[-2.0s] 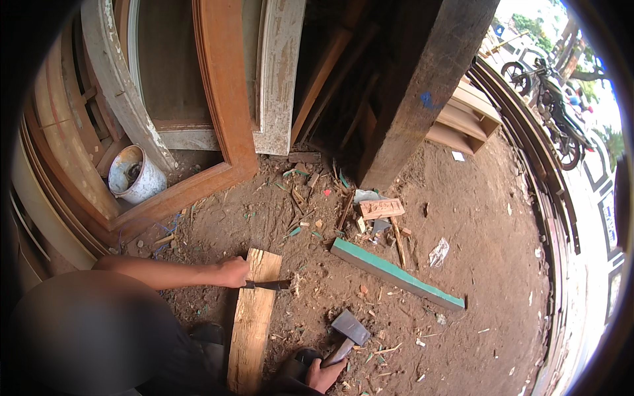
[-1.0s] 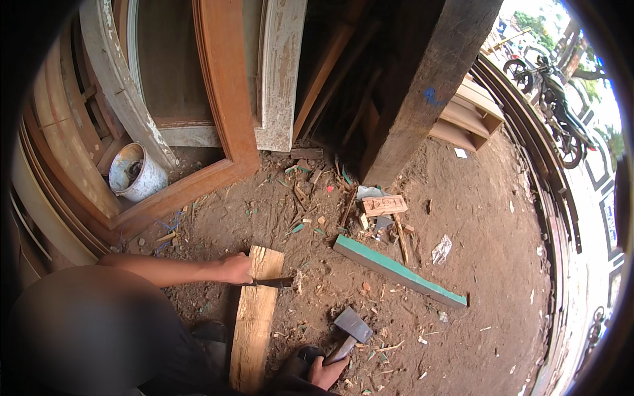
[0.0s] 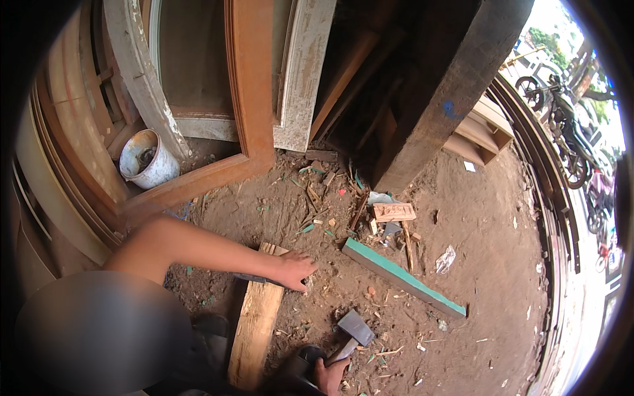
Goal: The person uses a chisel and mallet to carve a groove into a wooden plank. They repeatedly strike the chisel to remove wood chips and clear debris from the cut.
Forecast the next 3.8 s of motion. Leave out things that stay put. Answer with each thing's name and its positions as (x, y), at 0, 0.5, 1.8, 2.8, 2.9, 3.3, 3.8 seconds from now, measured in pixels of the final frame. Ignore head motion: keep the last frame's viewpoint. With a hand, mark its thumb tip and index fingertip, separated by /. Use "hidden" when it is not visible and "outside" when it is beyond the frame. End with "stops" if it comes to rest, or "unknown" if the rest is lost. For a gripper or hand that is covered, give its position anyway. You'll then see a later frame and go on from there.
chisel with frayed wooden handle: (274, 281) hidden (284, 265) (259, 258) (259, 249) stops
left hand: (301, 287)/(310, 268) (301, 297)/(312, 277) (313, 249)/(299, 254) (277, 233)/(264, 243) (273, 224)/(260, 235) (269, 231)/(260, 239) (267, 231)/(257, 242)
right hand: (321, 361)/(346, 354) (325, 355)/(345, 354) (338, 344)/(334, 346) (336, 345)/(333, 347) (337, 346)/(333, 348) (325, 351)/(337, 352) (319, 354)/(347, 354)

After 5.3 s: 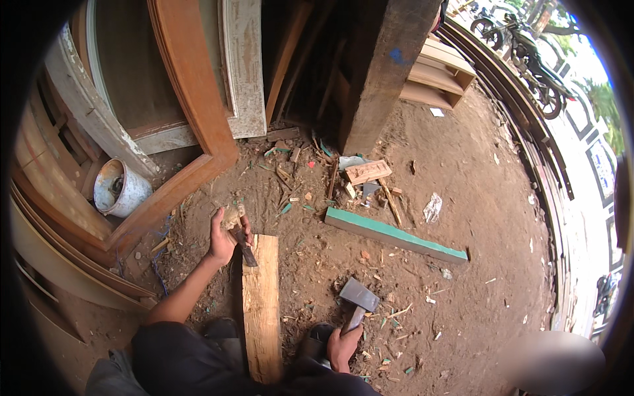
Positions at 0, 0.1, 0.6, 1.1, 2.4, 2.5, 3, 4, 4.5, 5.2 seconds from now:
left hand: (220, 209)/(246, 220) (226, 210)/(244, 222) (224, 208)/(241, 223) (202, 200)/(223, 213) (242, 224)/(249, 213) (254, 233)/(248, 211) (251, 220)/(238, 207) (249, 208)/(237, 200) (246, 214)/(243, 228) (234, 201)/(251, 218)

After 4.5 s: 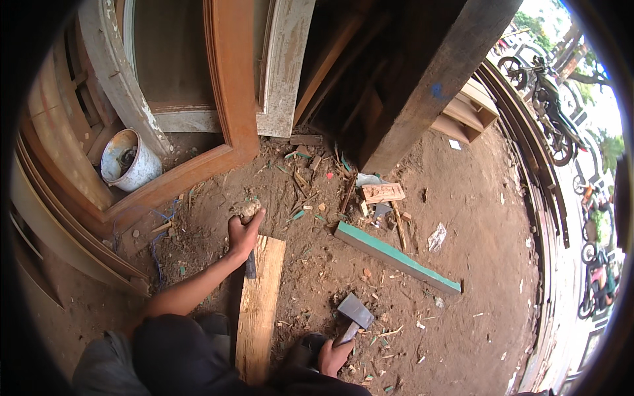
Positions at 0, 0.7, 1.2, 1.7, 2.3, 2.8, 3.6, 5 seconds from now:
chisel with frayed wooden handle: (250, 242) (258, 234) (257, 237) (254, 246) (253, 248) (249, 226) (252, 232) (253, 243)
left hand: (260, 214)/(254, 228) (253, 200)/(266, 220) (250, 196)/(258, 220) (251, 202)/(259, 230) (245, 205)/(254, 232) (234, 184)/(248, 212) (240, 187)/(252, 217) (250, 201)/(257, 227)

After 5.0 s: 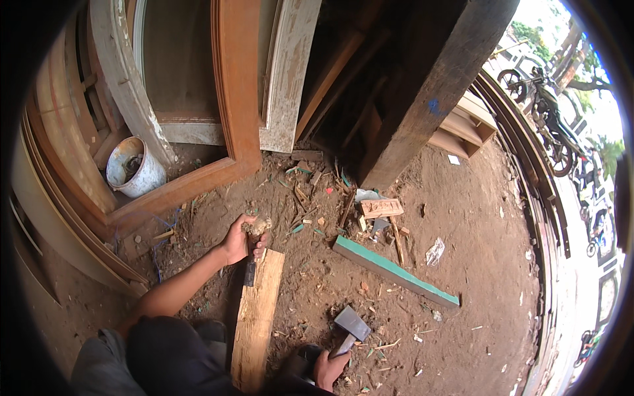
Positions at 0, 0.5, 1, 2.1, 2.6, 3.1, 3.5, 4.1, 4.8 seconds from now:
chisel with frayed wooden handle: (253, 253) (253, 256) (250, 251) (248, 250) (251, 255) (243, 246) (249, 256) (249, 246) (252, 231)
left hand: (250, 213)/(257, 238) (257, 219)/(258, 240) (250, 208)/(254, 234) (248, 218)/(254, 236) (252, 214)/(256, 235) (235, 206)/(244, 229) (244, 215)/(252, 239) (240, 208)/(252, 233) (240, 193)/(253, 221)

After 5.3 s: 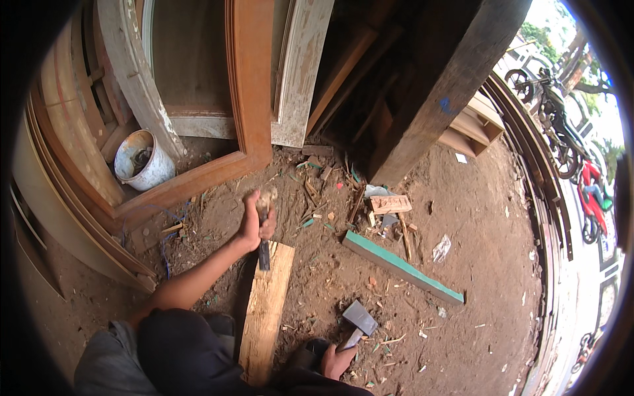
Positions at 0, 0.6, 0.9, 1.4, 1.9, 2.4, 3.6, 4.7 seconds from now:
chisel with frayed wooden handle: (265, 231) (260, 246) (260, 228) (265, 250) (264, 248) (265, 246) (262, 218) (263, 224)
left hand: (257, 192)/(266, 220) (254, 203)/(264, 232) (241, 193)/(259, 222) (249, 197)/(263, 227) (254, 198)/(265, 230) (262, 205)/(270, 237) (236, 184)/(259, 213) (243, 184)/(264, 218)

